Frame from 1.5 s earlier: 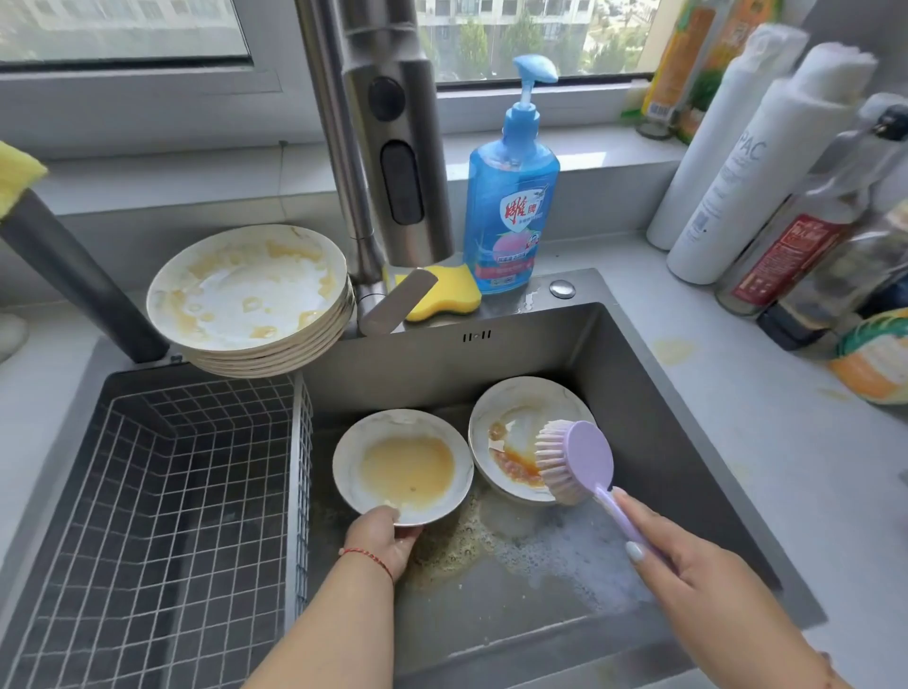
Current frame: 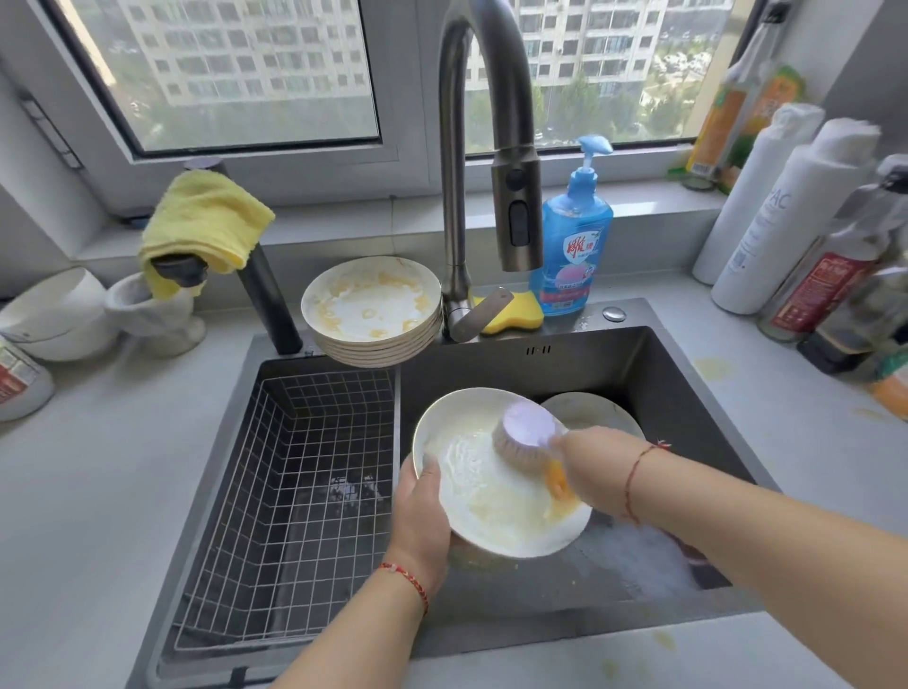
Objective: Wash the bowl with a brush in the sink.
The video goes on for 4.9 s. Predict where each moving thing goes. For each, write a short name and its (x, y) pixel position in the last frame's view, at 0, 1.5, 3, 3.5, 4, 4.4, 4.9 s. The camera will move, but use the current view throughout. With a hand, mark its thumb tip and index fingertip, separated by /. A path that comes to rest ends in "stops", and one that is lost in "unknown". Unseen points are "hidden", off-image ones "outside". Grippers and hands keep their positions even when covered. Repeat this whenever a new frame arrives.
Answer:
purple dish brush: (545, 440) (565, 525) (520, 471) (582, 511) (642, 419) (627, 409) (616, 459)
white shallow bowl with yellow residue: (499, 472) (512, 472) (536, 485) (506, 460) (513, 449) (536, 457) (513, 474)
left hand: (432, 450)/(445, 436) (443, 430)/(459, 420) (456, 431)/(479, 435) (448, 432)/(462, 417) (429, 434)/(452, 427) (445, 435)/(477, 441) (521, 517)/(535, 528)
right hand: (567, 467)/(554, 451) (607, 529)/(585, 530) (546, 480)/(504, 467) (615, 515)/(566, 510) (619, 439)/(640, 453) (610, 467)/(597, 459) (576, 489)/(572, 498)

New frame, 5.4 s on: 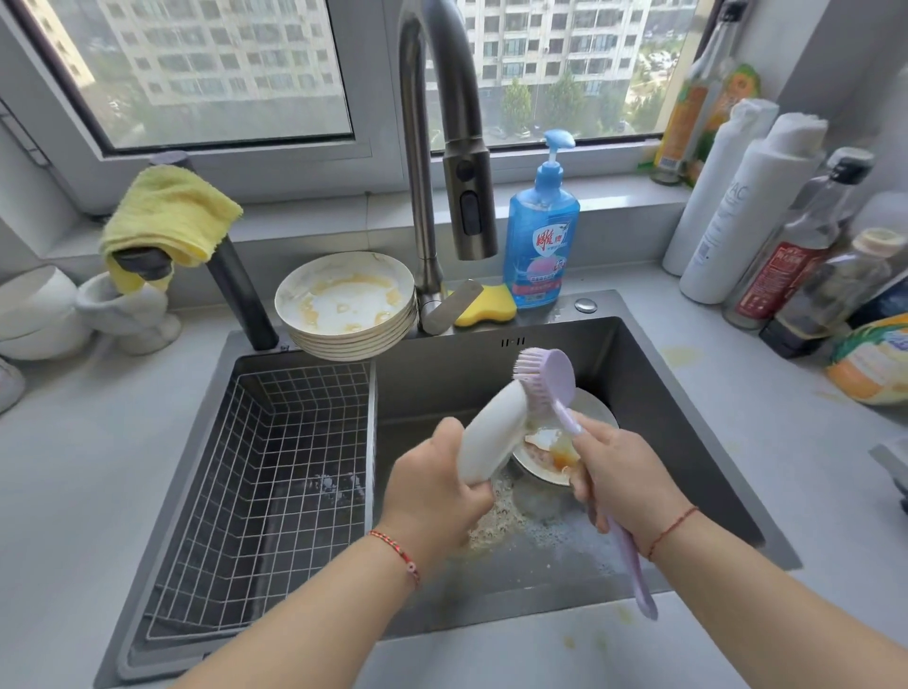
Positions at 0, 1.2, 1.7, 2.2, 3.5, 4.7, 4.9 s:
purple dish brush: (565, 412) (491, 443) (554, 439) (575, 398) (552, 402) (556, 408) (550, 378)
white shallow bowl with yellow residue: (490, 435) (473, 464) (463, 418) (483, 417) (451, 442) (462, 410) (472, 443)
left hand: (486, 466)/(455, 446) (468, 453)/(445, 418) (473, 430)/(433, 410) (481, 444)/(434, 393) (453, 452)/(422, 432) (455, 430)/(417, 381) (459, 447)/(424, 401)
right hand: (571, 416)/(542, 408) (505, 462)/(466, 423) (524, 443)/(532, 458) (540, 419)/(539, 418) (563, 407)/(538, 381) (509, 429)/(518, 428) (520, 427)/(530, 410)

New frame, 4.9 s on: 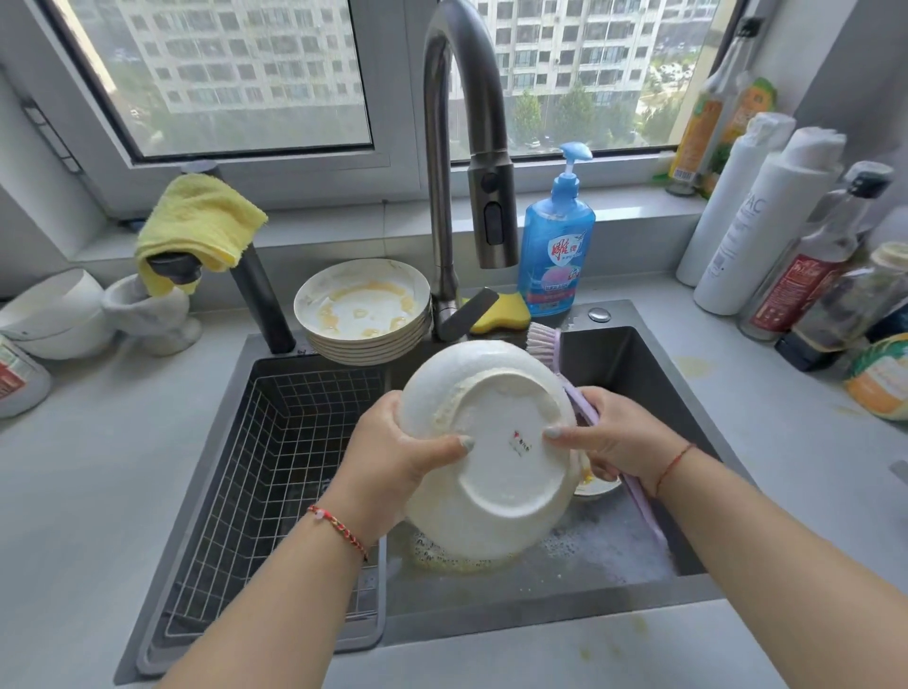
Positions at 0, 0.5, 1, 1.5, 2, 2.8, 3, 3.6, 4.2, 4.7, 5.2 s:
purple dish brush: (567, 386) (531, 365) (558, 406) (546, 415) (544, 437) (540, 354) (529, 356) (478, 425) (503, 402) (498, 438) (492, 428)
white shallow bowl with yellow residue: (490, 449) (487, 466) (463, 444) (454, 454) (451, 430) (491, 463) (483, 460) (448, 461) (445, 452) (442, 436) (440, 428)
left hand: (478, 452)/(442, 406) (494, 466)/(481, 435) (465, 452)/(442, 427) (460, 464)/(436, 437) (459, 440)/(433, 411) (472, 472)/(445, 416) (476, 471)/(451, 434) (449, 441)/(417, 424) (456, 460)/(424, 430) (439, 434)/(411, 395) (435, 419)/(418, 380)
right hand: (537, 434)/(547, 418) (532, 446)/(528, 381) (572, 422)/(543, 389) (558, 419)/(527, 399) (545, 450)/(531, 449) (528, 424)/(531, 376) (523, 441)/(522, 376) (497, 461)/(455, 409) (520, 432)/(485, 391) (521, 463)/(490, 402) (527, 444)/(486, 393)

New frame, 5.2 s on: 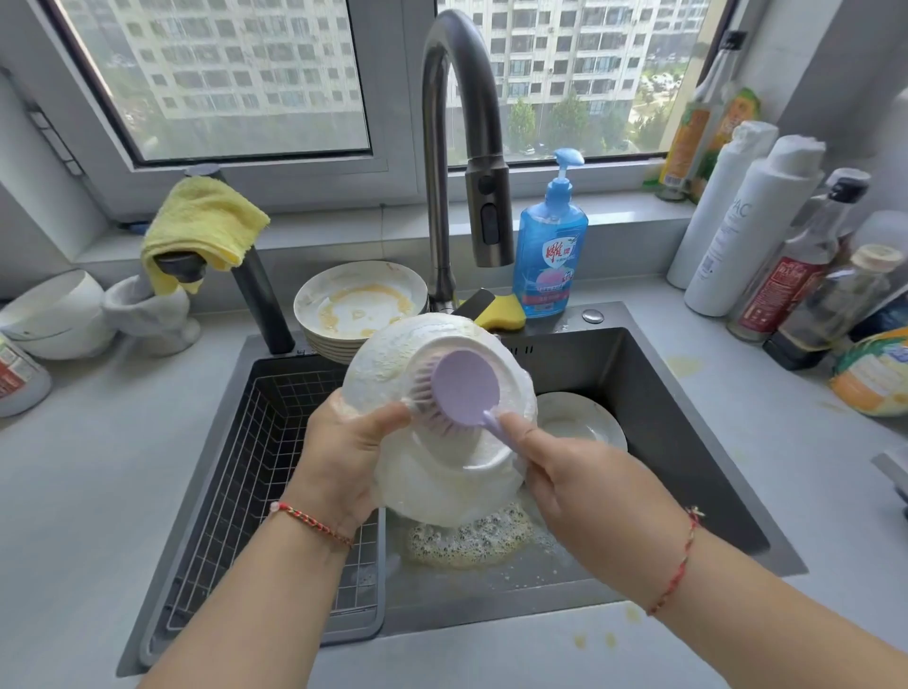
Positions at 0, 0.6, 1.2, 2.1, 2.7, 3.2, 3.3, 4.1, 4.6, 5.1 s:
purple dish brush: (490, 419) (514, 421) (504, 414) (539, 443) (555, 437) (567, 431) (569, 431) (625, 432) (636, 436) (649, 444)
white shallow bowl with yellow residue: (438, 420) (417, 424) (415, 416) (363, 282) (354, 297) (361, 297) stops
left hand: (434, 411)/(417, 375) (409, 413)/(397, 379) (407, 404)/(392, 373) (355, 321)/(329, 307) (337, 363)/(349, 337) (343, 360)/(360, 350) (344, 358)/(360, 353) (506, 465)/(515, 453) (542, 470)/(538, 475) (539, 470)/(538, 470)
right hand: (523, 434)/(483, 386) (543, 443)/(509, 388) (513, 419)/(484, 390) (552, 458)/(528, 426) (564, 451)/(546, 420) (579, 445)/(558, 410) (581, 446)/(559, 411) (636, 449)/(611, 419) (644, 452)/(627, 422) (657, 459)/(638, 429)

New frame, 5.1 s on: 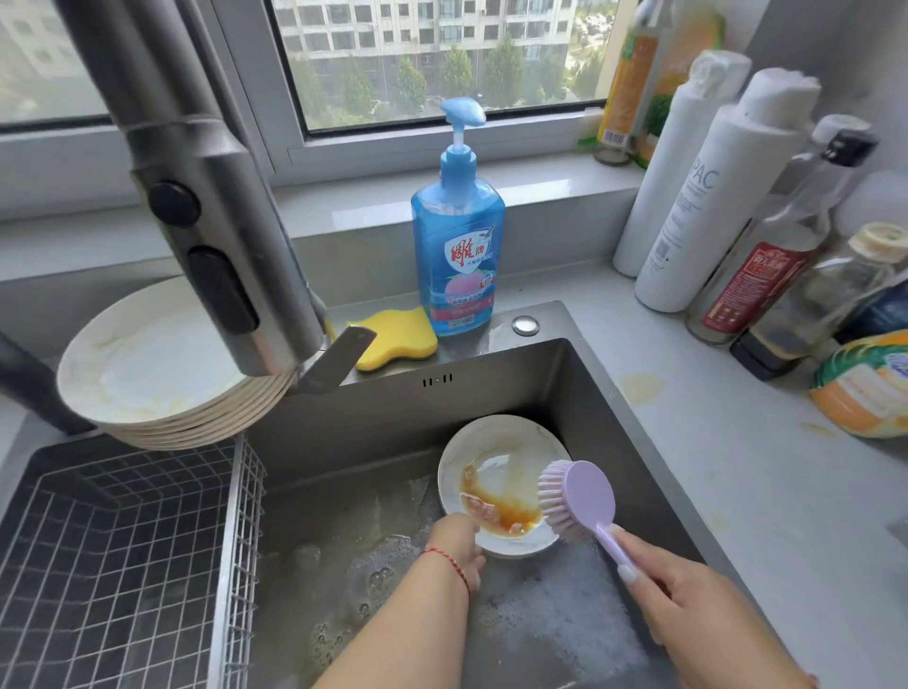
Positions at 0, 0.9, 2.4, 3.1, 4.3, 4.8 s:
purple dish brush: (603, 534) (591, 532) (447, 606) outside outside (481, 606)
white shallow bowl with orange sauce stain: (505, 483) (506, 493) (332, 685) (321, 688) outside outside
left hand: (471, 531)/(473, 524) (463, 499)/(476, 500) (211, 624)/(308, 562) (204, 619)/(297, 564) (217, 596)/(271, 560) (230, 600)/(277, 563)
right hand: (616, 558)/(587, 511) (624, 575)/(567, 527) (445, 604)/(448, 613) outside outside (523, 663)/(493, 589)

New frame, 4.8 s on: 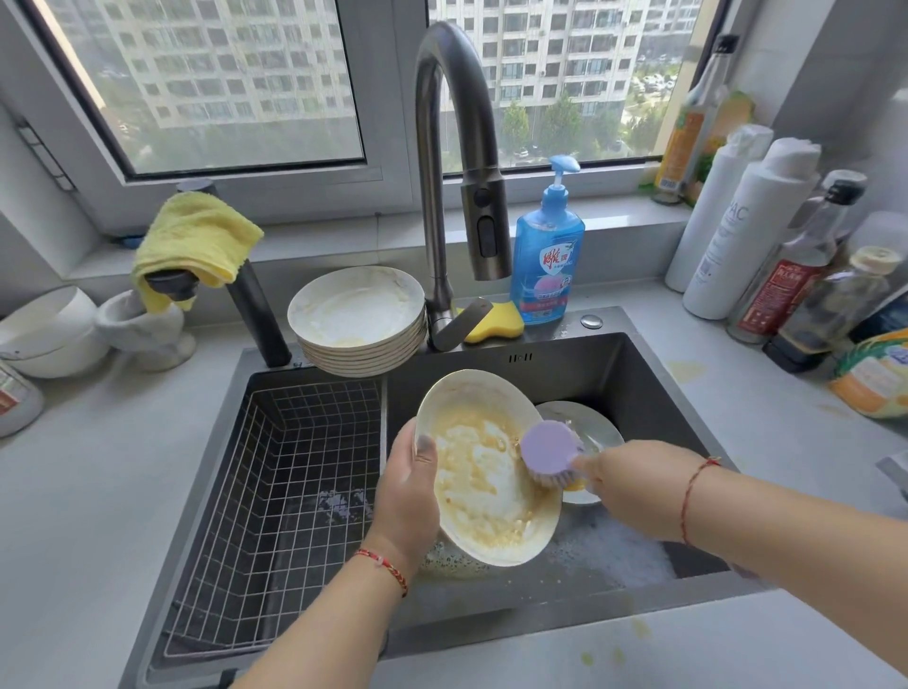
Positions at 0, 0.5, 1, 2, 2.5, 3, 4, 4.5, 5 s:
purple dish brush: (570, 463) (499, 496) (563, 495) (579, 413) (582, 420) (573, 403) (493, 418) (524, 403) (577, 418)
white shallow bowl with orange sauce stain: (488, 467) (507, 482) (482, 459) (492, 453) (494, 457) (489, 432) (462, 463) (465, 462) (473, 428)
left hand: (426, 430)/(449, 417) (432, 433)/(458, 431) (404, 426)/(425, 415) (394, 434)/(450, 443) (522, 542)/(492, 494) (481, 491)/(475, 448) (458, 468)/(439, 433) (459, 463)/(435, 432) (462, 445)/(423, 405)
right hand: (599, 488)/(576, 460) (520, 491)/(486, 487) (582, 496)/(561, 503) (567, 460)/(569, 462) (561, 454)/(564, 456) (545, 397)/(541, 428) (506, 438)/(467, 402) (532, 421)/(498, 389) (523, 444)/(542, 451)

